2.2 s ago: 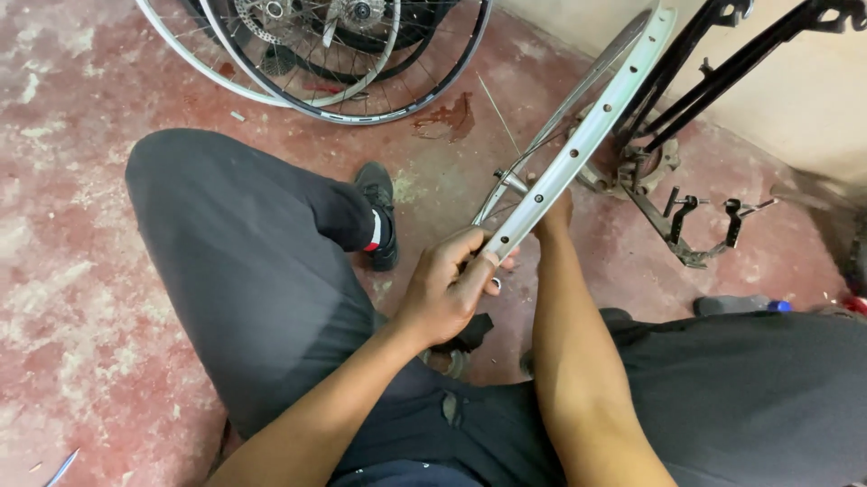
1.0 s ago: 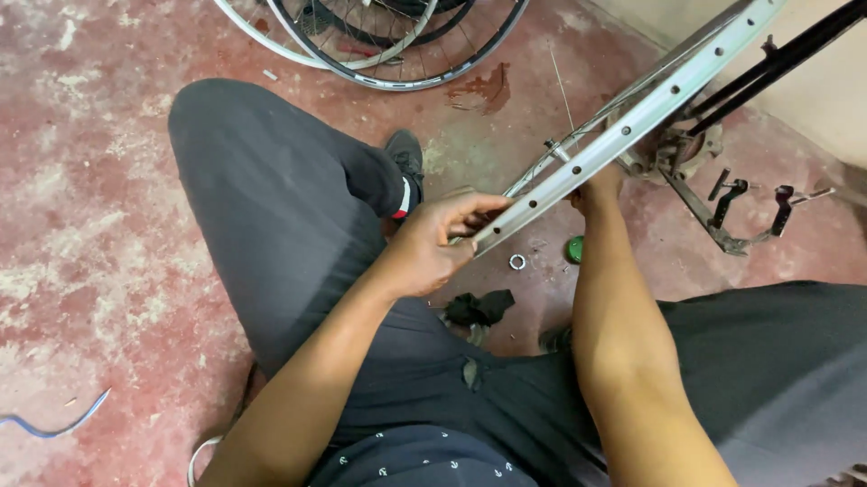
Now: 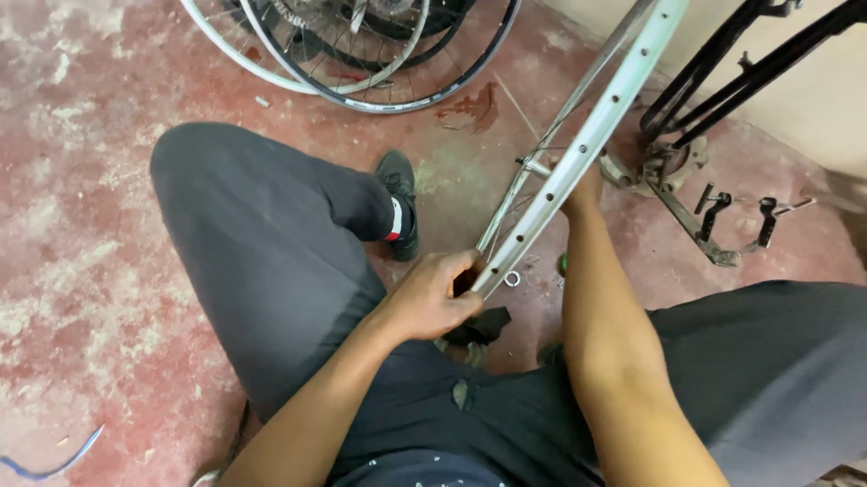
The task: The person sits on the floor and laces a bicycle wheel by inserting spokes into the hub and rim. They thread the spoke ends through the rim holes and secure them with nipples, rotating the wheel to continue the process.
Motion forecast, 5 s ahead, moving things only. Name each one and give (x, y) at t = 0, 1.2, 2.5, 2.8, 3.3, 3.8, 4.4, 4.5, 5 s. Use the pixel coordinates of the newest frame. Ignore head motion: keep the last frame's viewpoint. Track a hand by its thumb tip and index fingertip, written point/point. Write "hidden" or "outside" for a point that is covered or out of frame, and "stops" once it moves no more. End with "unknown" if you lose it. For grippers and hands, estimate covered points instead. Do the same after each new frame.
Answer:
silver bicycle wheel with loose spokes: (569, 149) (525, 137) (506, 140) (505, 142) (510, 144) (517, 148) (513, 143) (510, 141) (499, 142)
left hand: (472, 296)/(477, 289) (513, 105)/(506, 89) (458, 113)/(463, 99) (451, 119)/(458, 102) (452, 133)/(455, 113) (469, 139)/(475, 125) (454, 132)/(464, 118) (453, 128)/(463, 113) (449, 116)/(459, 101)
right hand: (553, 157)/(564, 164) (521, 159)/(531, 168) (534, 146)/(522, 145) (535, 148)/(524, 138) (556, 170)/(531, 146) (553, 182)/(521, 157) (560, 185)/(535, 162) (567, 184)/(550, 166) (563, 220)/(586, 245)

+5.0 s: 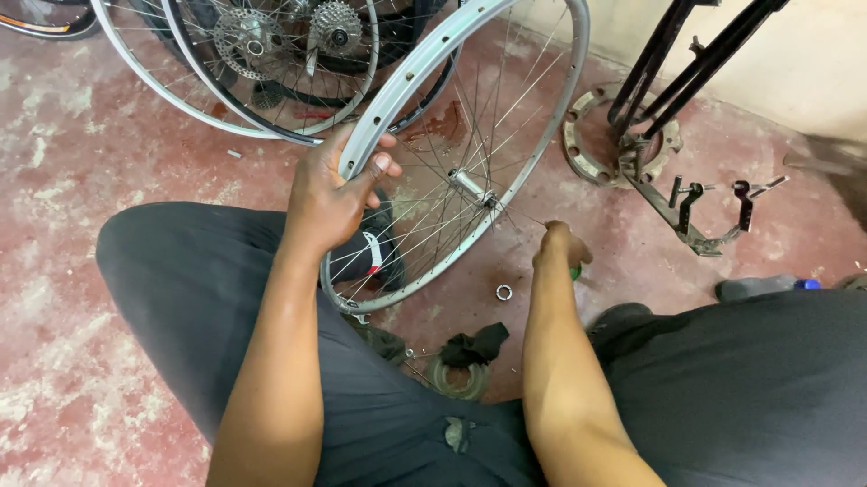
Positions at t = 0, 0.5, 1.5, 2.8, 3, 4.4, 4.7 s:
silver bicycle wheel with loose spokes: (463, 162) (464, 164) (470, 168) (474, 173) (472, 170) (469, 174) (472, 178)
left hand: (385, 159)/(393, 143) (395, 165)/(404, 150) (400, 173)/(409, 160) (396, 187)/(405, 168) (395, 187)/(404, 167) (390, 184)/(399, 168) (397, 187)/(407, 172)
right hand: (551, 225)/(579, 247) (518, 205)/(519, 223) (502, 192)/(501, 196) (494, 177)/(497, 171) (496, 177)/(497, 169) (512, 216)/(511, 213) (510, 223)/(507, 217)

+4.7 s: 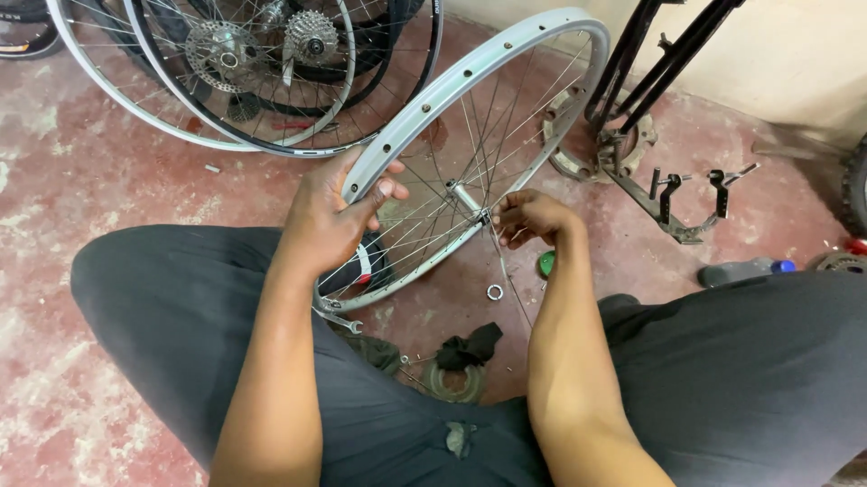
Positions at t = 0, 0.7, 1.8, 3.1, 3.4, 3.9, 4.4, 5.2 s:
left hand: (392, 185)/(402, 170) (396, 188)/(407, 170) (398, 183)/(407, 172) (396, 169)/(405, 158) (395, 170)/(405, 160) (403, 181)/(412, 171) (418, 188)/(427, 176) (410, 198)/(417, 185)
right hand: (500, 219)/(496, 214) (483, 193)/(490, 199) (524, 154)/(510, 159) (495, 194)/(494, 164) (486, 191)/(490, 164) (501, 167)/(507, 171) (506, 174)/(528, 143) (522, 151)/(525, 123)

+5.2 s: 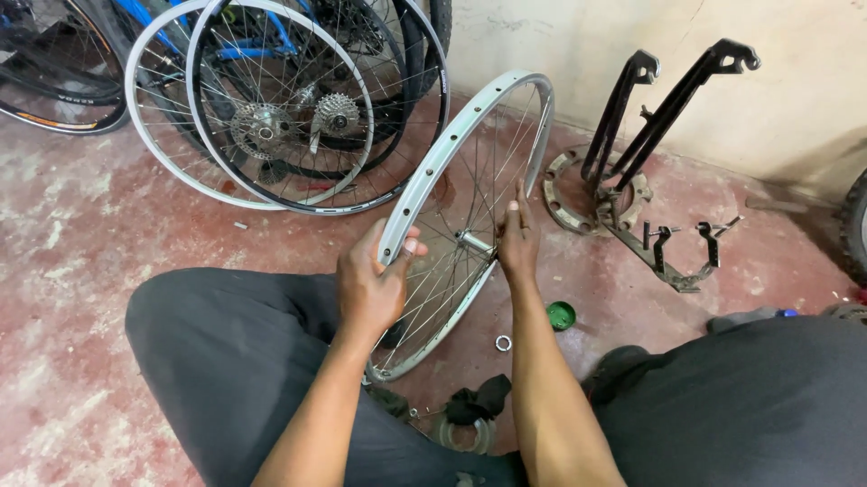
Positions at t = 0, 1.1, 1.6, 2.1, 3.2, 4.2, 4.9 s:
silver bicycle wheel with loose spokes: (463, 230) (486, 242) (491, 247) (486, 251) (470, 249) (469, 250) (462, 252)
left hand: (414, 250)/(419, 238) (457, 322)/(457, 311) (472, 325)/(427, 277) (476, 245)/(466, 227) (442, 164)/(440, 145) (439, 172)/(441, 147) (410, 172)/(412, 149)
right hand: (517, 206)/(519, 181) (538, 196)/(537, 198) (553, 186)/(536, 221) (546, 179)/(531, 222) (498, 185)/(502, 225) (509, 178)/(501, 220) (518, 180)/(507, 205)

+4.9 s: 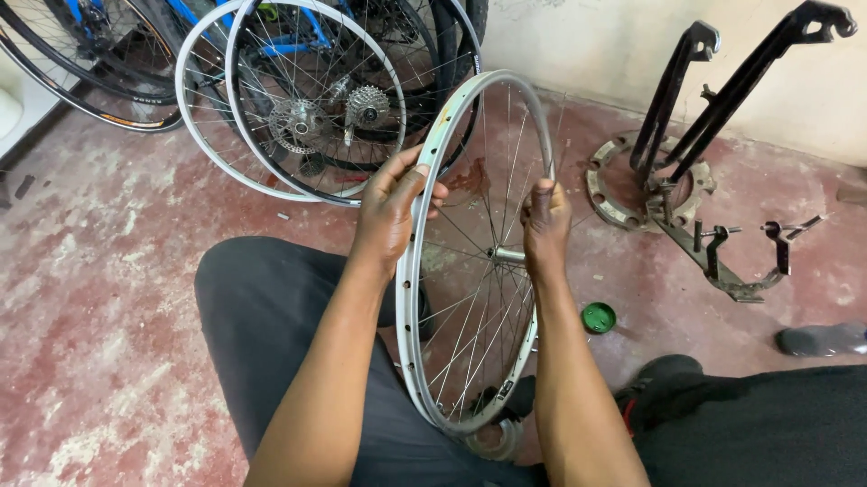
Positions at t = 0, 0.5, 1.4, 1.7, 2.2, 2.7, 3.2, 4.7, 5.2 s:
silver bicycle wheel with loose spokes: (481, 252) (470, 261) (498, 236) (503, 235) (505, 229) (503, 227) (499, 229) (474, 260) (478, 253)
left hand: (424, 170)/(429, 147) (417, 164)/(426, 168) (395, 169)/(410, 169) (391, 172)/(408, 173) (388, 171)/(409, 169) (388, 170)/(406, 172) (392, 171)/(407, 178) (420, 177)/(428, 183) (425, 171)/(436, 183)
right hand: (544, 177)/(533, 203) (536, 182)/(533, 204) (492, 200)/(535, 203) (500, 200)/(549, 200) (491, 201)/(543, 200) (491, 201)/(540, 200) (490, 201)/(537, 199) (484, 209)/(514, 215) (488, 213)/(519, 217)

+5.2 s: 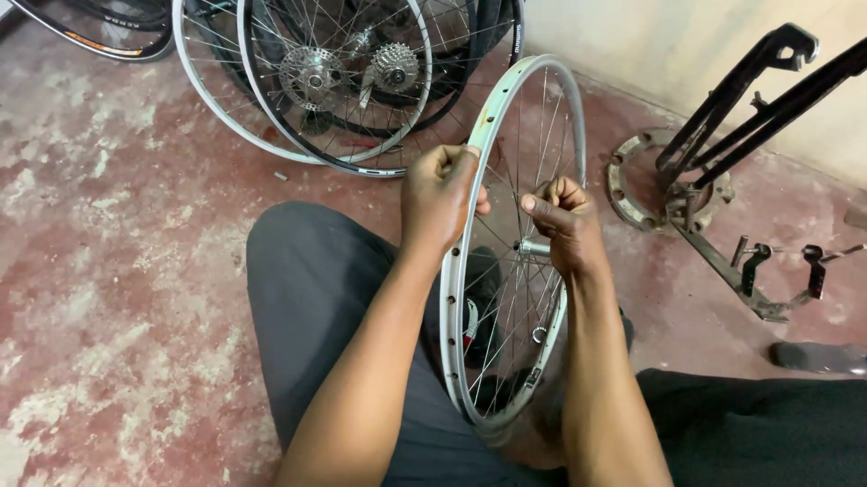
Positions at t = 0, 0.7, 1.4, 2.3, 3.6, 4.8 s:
silver bicycle wheel with loose spokes: (512, 243) (522, 246) (522, 231) (525, 226) (532, 226) (533, 226)
left hand: (471, 152)/(478, 165) (485, 148)/(488, 169) (490, 143)/(494, 165) (502, 139)/(507, 160) (514, 134)/(516, 157) (504, 139)/(509, 153)
right hand: (525, 202)/(555, 210) (541, 205)/(579, 214) (535, 199)/(573, 206) (540, 197)/(577, 203) stops

